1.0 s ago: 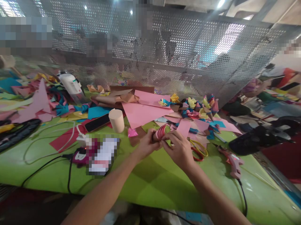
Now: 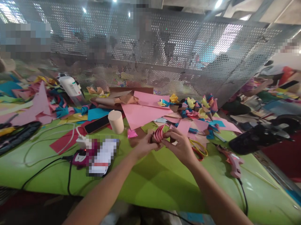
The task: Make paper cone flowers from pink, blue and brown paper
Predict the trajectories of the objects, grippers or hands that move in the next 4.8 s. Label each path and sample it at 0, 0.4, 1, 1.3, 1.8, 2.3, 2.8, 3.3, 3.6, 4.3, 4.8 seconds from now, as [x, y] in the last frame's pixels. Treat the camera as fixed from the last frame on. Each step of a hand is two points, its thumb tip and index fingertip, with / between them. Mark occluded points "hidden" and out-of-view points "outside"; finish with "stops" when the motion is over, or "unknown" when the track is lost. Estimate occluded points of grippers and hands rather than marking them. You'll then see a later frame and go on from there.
brown paper cone with pink swirl top: [158, 136] [158, 137] [158, 137] [157, 137] [157, 136] [152, 128] [151, 128] [153, 128] [154, 129] [157, 133] [153, 129]
thin wooden stick: hidden hidden hidden hidden hidden [167, 127] [155, 139] [159, 139] [162, 138] [167, 126] [169, 130]
left hand: [161, 146]/[160, 137] [161, 148]/[160, 138] [160, 148]/[162, 137] [157, 148]/[162, 136] [157, 148]/[162, 136] [160, 137]/[158, 130] [159, 134]/[156, 132] [160, 136]/[159, 133] [161, 137]/[159, 133] [160, 140]/[159, 133] [156, 136]/[153, 134]
right hand: [162, 139]/[161, 139] [162, 140]/[162, 142] [162, 140]/[163, 144] [162, 140]/[160, 140] [162, 140]/[160, 142] [168, 131]/[166, 133] [154, 145]/[153, 142] [154, 146]/[153, 141] [159, 140]/[158, 135] [171, 132]/[168, 130] [171, 133]/[170, 134]

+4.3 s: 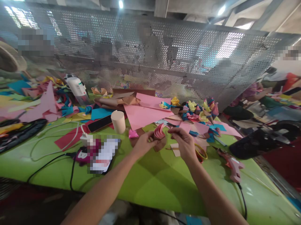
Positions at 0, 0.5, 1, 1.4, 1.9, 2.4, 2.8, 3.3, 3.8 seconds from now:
thin wooden stick: [167, 128] [170, 131] [169, 130] [171, 130] [169, 128] [161, 140] [163, 142] [163, 141] hidden
left hand: [161, 141]/[160, 134] [157, 137]/[153, 135] [159, 143]/[154, 140] [159, 143]/[154, 139] [156, 142]/[152, 136] [163, 140]/[163, 141] [165, 141]/[159, 144] [163, 137]/[158, 143] [166, 140]/[165, 141]
right hand: [171, 133]/[169, 131] [172, 135]/[170, 135] [173, 131]/[171, 131] [175, 129]/[173, 131] [172, 130]/[173, 134] [160, 140]/[167, 144] [160, 140]/[167, 144] [162, 139]/[165, 143] [163, 142]/[168, 145]

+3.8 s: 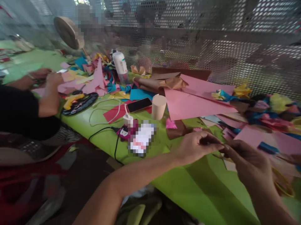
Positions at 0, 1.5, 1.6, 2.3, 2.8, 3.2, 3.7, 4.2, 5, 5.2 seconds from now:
left hand: [228, 147]/[221, 146] [212, 132]/[212, 133] [211, 129]/[209, 133] [212, 127]/[204, 132] [217, 127]/[206, 130] [215, 127]/[206, 129] [217, 128]/[208, 131] [214, 128]/[207, 131] [210, 129]/[207, 132] [209, 128]/[207, 131]
right hand: [218, 146]/[221, 151] [233, 153]/[210, 136] [231, 155]/[208, 135] [202, 153]/[204, 129] [201, 152]/[201, 128] [200, 154]/[201, 128] [208, 154]/[202, 128] [206, 152]/[202, 130] stops

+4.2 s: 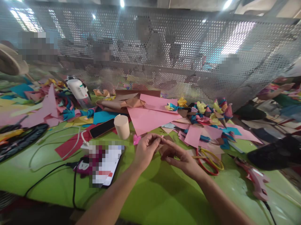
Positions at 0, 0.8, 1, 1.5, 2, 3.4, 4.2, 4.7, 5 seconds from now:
thin wooden stick: [161, 137] [162, 138] [162, 138] [161, 138] [161, 138] [163, 140] [182, 159] hidden hidden
left hand: [164, 137]/[163, 141] [163, 139]/[163, 141] [162, 138]/[163, 141] [163, 139]/[163, 141] [162, 139]/[161, 141] [163, 138]/[161, 142] [175, 162]/[178, 158] [160, 150]/[154, 146] [156, 150]/[155, 147]
right hand: [166, 160]/[160, 141] [166, 159]/[161, 141] [166, 159]/[161, 141] [166, 156]/[161, 140] [166, 158]/[160, 141] [169, 158]/[162, 141] [186, 143]/[188, 150] [164, 175]/[158, 166] [168, 222]/[152, 199]

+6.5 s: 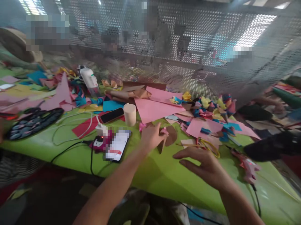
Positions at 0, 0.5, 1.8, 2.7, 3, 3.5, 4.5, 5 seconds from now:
brown paper cone with pink swirl top: [163, 137] [165, 137] [179, 129] [181, 133] [181, 131] stops
left hand: [166, 135]/[161, 125] [166, 132]/[159, 133] [172, 137]/[172, 130] [175, 139]/[174, 129] [178, 137]/[174, 131] [176, 135]/[174, 130] [175, 132]/[175, 134] [175, 135]/[174, 133]
right hand: [179, 160]/[173, 158] [208, 121]/[211, 136] [184, 135]/[180, 124] [196, 127]/[192, 126] [188, 130]/[185, 131] [186, 132]/[185, 133] [185, 133]/[186, 137] [182, 134]/[184, 138]

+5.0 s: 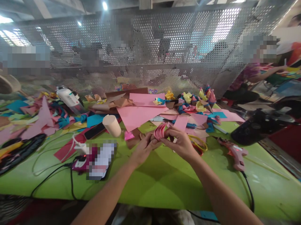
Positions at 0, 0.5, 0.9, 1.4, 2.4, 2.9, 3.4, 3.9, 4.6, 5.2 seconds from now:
brown paper cone with pink swirl top: [159, 133] [158, 133] [158, 134] [151, 130] [151, 147] stops
small clear bag of bright pink bits: [129, 135] [129, 135] [129, 135] [129, 135] [133, 136] [130, 138] [139, 139] [156, 138] [153, 138] [153, 137]
thin wooden stick: hidden hidden hidden [166, 128] [174, 124] [170, 126] [159, 133] [162, 132] [165, 140] [168, 148]
left hand: [156, 139]/[158, 137] [157, 139]/[160, 136] [157, 139]/[160, 136] [155, 138]/[152, 129] [137, 133]/[133, 134] [130, 141]/[126, 135] [136, 145]/[135, 132] [154, 142]/[158, 131] [154, 142]/[157, 134] [155, 141]/[155, 135]
right hand: [160, 138]/[163, 141] [161, 138]/[167, 143] [161, 138]/[168, 143] [167, 130]/[167, 132] [177, 124]/[175, 123] [173, 127]/[171, 125] [162, 134]/[160, 132] [161, 134]/[162, 137] [160, 140]/[162, 141] [158, 138]/[164, 136]

